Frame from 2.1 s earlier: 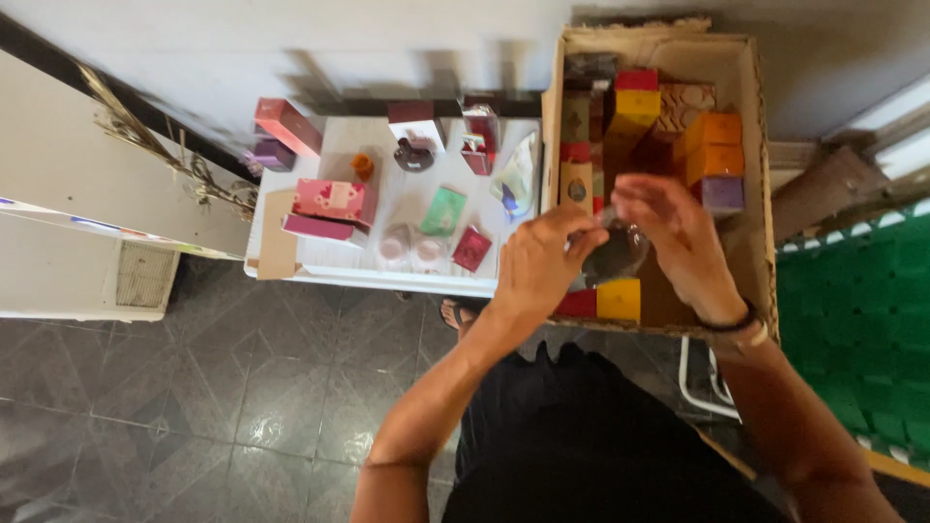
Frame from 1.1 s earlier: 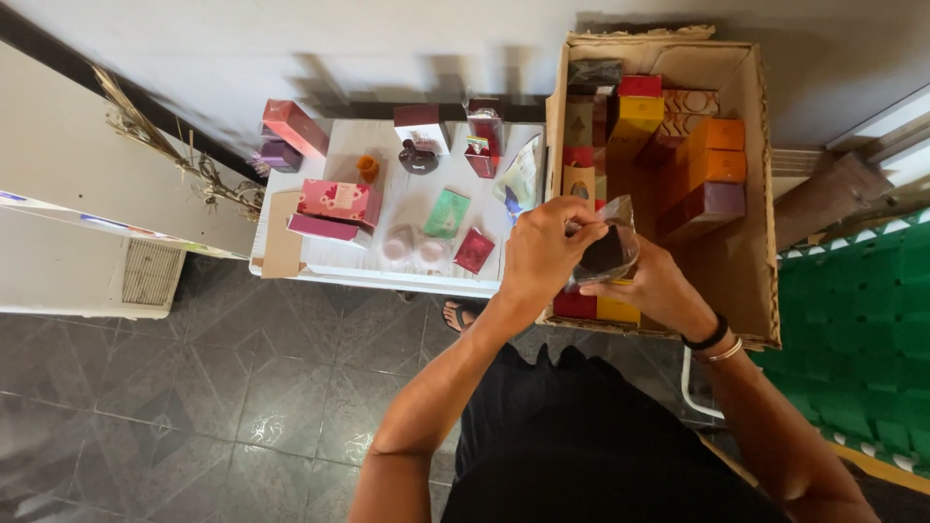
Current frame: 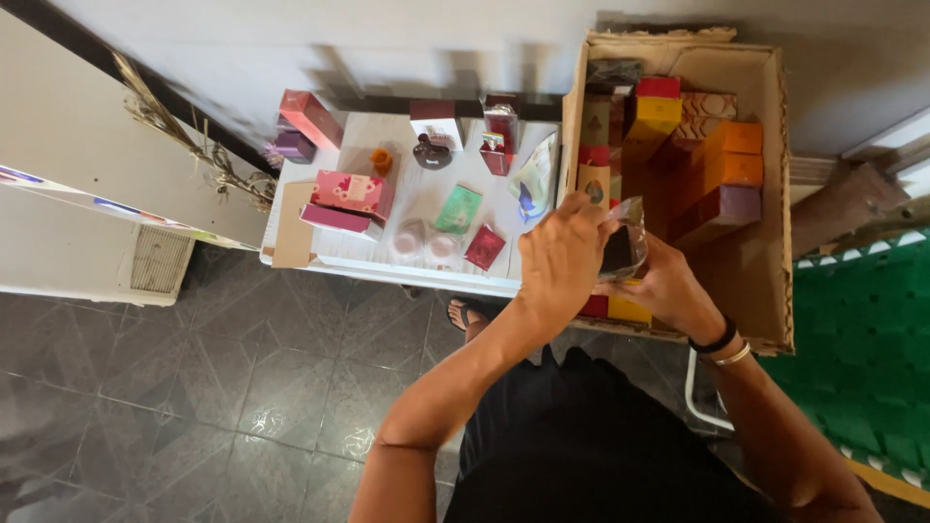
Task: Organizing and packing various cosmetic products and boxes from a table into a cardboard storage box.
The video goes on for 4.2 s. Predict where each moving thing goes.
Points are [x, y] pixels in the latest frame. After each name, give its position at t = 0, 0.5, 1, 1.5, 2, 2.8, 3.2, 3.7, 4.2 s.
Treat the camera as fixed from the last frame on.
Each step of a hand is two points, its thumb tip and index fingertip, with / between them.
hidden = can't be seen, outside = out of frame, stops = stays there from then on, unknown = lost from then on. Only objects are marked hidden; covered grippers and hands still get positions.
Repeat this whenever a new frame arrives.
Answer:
left hand: [618, 224]/[603, 230] [625, 221]/[613, 215] [636, 214]/[633, 194] [586, 221]/[579, 218] [594, 215]/[593, 220] [620, 206]/[641, 194] [641, 205]/[648, 201] [576, 213]/[594, 195] [655, 236]/[647, 251]
right hand: [588, 288]/[607, 240] [596, 286]/[610, 237] [595, 291]/[613, 225] [602, 284]/[639, 192] [600, 274]/[636, 216] [605, 278]/[650, 198] [606, 269]/[651, 198] [609, 260]/[635, 221] [604, 264]/[632, 227]

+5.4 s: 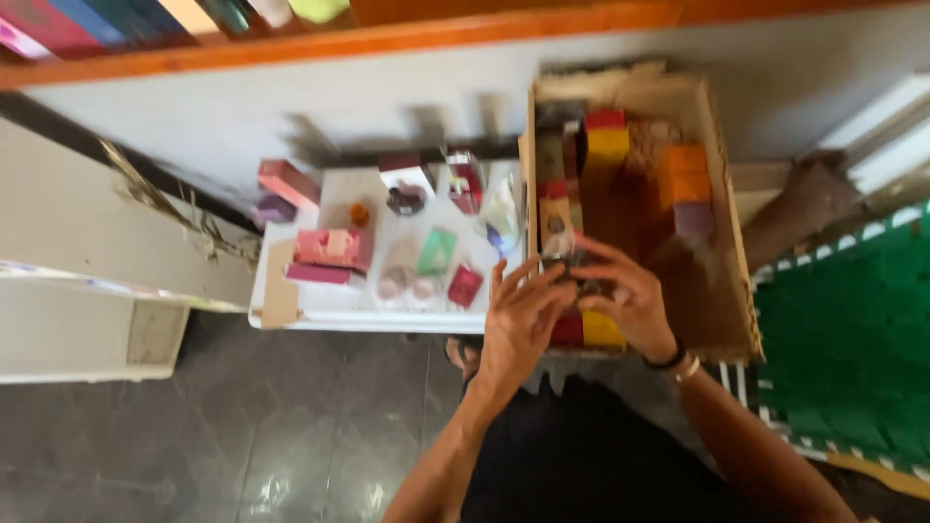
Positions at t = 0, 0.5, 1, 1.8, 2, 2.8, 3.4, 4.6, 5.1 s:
black box in clear wrap: [570, 276] [560, 276] [563, 275] [562, 274] [561, 276] [562, 270] [561, 270] [562, 269] [681, 204]
left hand: [570, 292]/[572, 284] [558, 246]/[569, 222] [560, 231]/[567, 224] [566, 241]/[563, 244] [570, 242]/[564, 239] [562, 235]/[557, 236] [573, 231]/[572, 215] [576, 291]/[551, 216] [599, 305]/[607, 261]
right hand: [569, 298]/[570, 266] [576, 295]/[575, 272] [573, 290]/[573, 267] [569, 290]/[572, 271] [569, 291]/[575, 252] [565, 291]/[585, 233] [563, 286]/[575, 248] [567, 290]/[553, 238] [693, 225]/[680, 161]

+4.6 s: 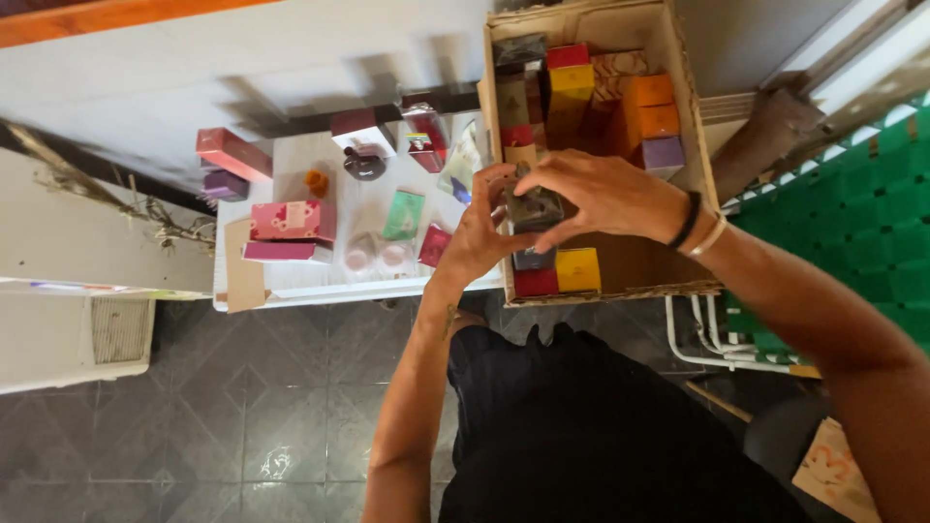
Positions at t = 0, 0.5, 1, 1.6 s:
black box in clear wrap: [533, 221] [652, 140] [652, 166] [651, 188]
left hand: [549, 243]/[517, 165] [575, 255]/[579, 209] [612, 313]/[605, 274] [611, 312]/[610, 268]
right hand: [540, 243]/[521, 189] [666, 162]/[648, 92] [660, 194]/[639, 185] [665, 195]/[678, 166]

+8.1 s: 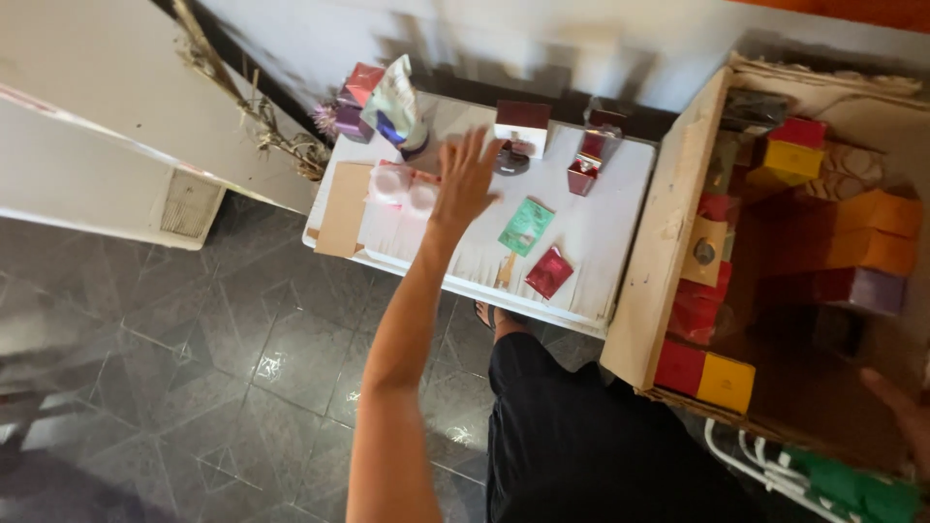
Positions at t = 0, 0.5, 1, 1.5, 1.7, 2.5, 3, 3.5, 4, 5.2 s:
large cardboard box: [785, 261] [805, 265] [815, 271] [828, 267] [829, 267] [824, 269] [822, 267] [789, 256] stops
maroon and white box: [522, 125] [533, 132] [516, 142] [497, 141] [477, 132] stops
dark round perfume bottle: [510, 160] [516, 160] [501, 168] [482, 165] [480, 165] [472, 166] stops
green sachet: [526, 225] [526, 225] [526, 225] [526, 225] [526, 225] [512, 225] [458, 234] stops
red sachet: [549, 272] [549, 272] [549, 272] [549, 272] [549, 272] [549, 272] [516, 254] [491, 242] stops
red perfume bottle: [583, 173] [583, 173] [583, 173] [583, 173] [583, 173] [583, 173] [583, 173] [583, 173] [548, 193] [478, 186]
left hand: [496, 198]/[497, 142] [504, 166]/[535, 114] [493, 171]/[521, 118] [497, 179]/[508, 101] [533, 153]/[529, 102] [504, 251]/[542, 223] [513, 282]/[540, 249] [623, 192]/[575, 149] [561, 209]/[545, 187] [501, 194]/[465, 163]
right hand: [870, 366]/[891, 389] [883, 383]/[888, 392] [883, 383]/[913, 380] [888, 379]/[917, 365] [892, 388]/outside [889, 397]/[923, 381] [882, 394]/[914, 390] unknown

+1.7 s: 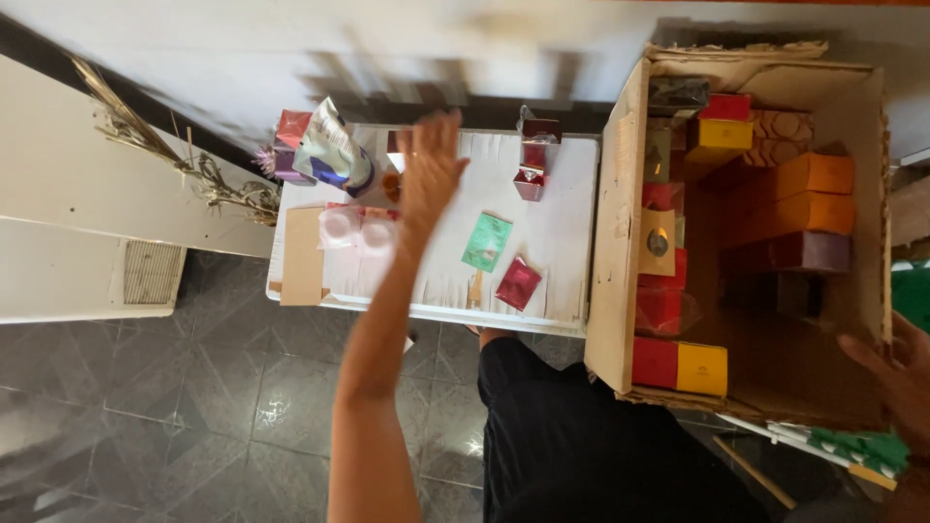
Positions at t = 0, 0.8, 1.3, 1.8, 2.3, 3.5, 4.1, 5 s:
large cardboard box: [753, 237] [751, 238] [750, 236] [717, 230] stops
green sachet: [487, 241] [464, 239] [414, 257] stops
red sachet: [517, 283] [517, 283] [474, 266] [448, 258] stops
red perfume bottle: [529, 182] [529, 182] [529, 182] [529, 182] [489, 204] [419, 210] [424, 204] hidden
dark red box in clear wrap: [539, 139] [539, 139] [539, 139] [539, 139] [539, 139] [539, 139] [467, 146] hidden
left hand: [469, 166]/[454, 118] [464, 264]/[493, 231] [477, 294]/[496, 258] [564, 187]/[510, 154] [507, 215]/[488, 197] [446, 212]/[403, 189] [445, 204]/[422, 183] outside
right hand: [841, 334]/[881, 306] [841, 342]/[869, 320] [834, 340]/[864, 329] unknown

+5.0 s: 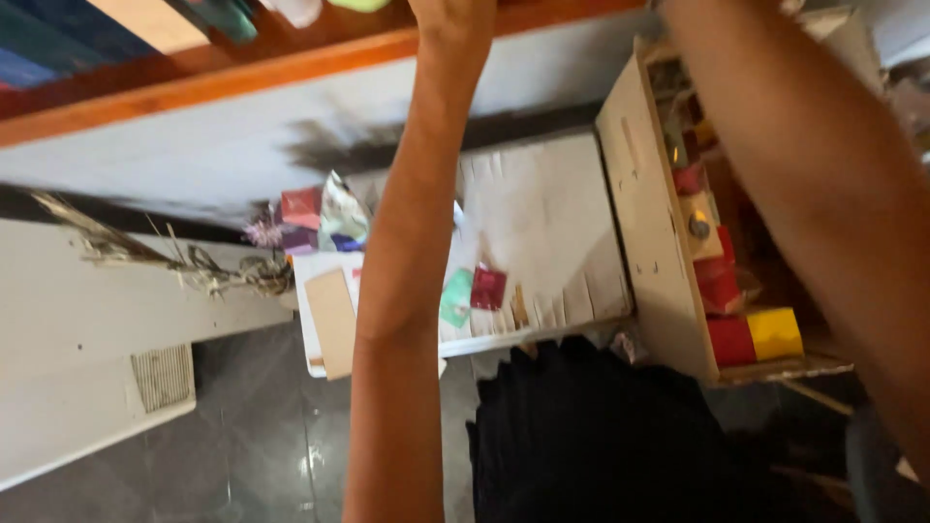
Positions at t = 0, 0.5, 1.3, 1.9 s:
large cardboard box: [741, 225] [741, 225] [741, 225] [782, 191]
red sachet: [487, 288] [475, 290] [454, 294] [481, 294]
left hand: outside [502, 190]/[469, 162] [471, 310]/[456, 303] [686, 221]/[664, 210]

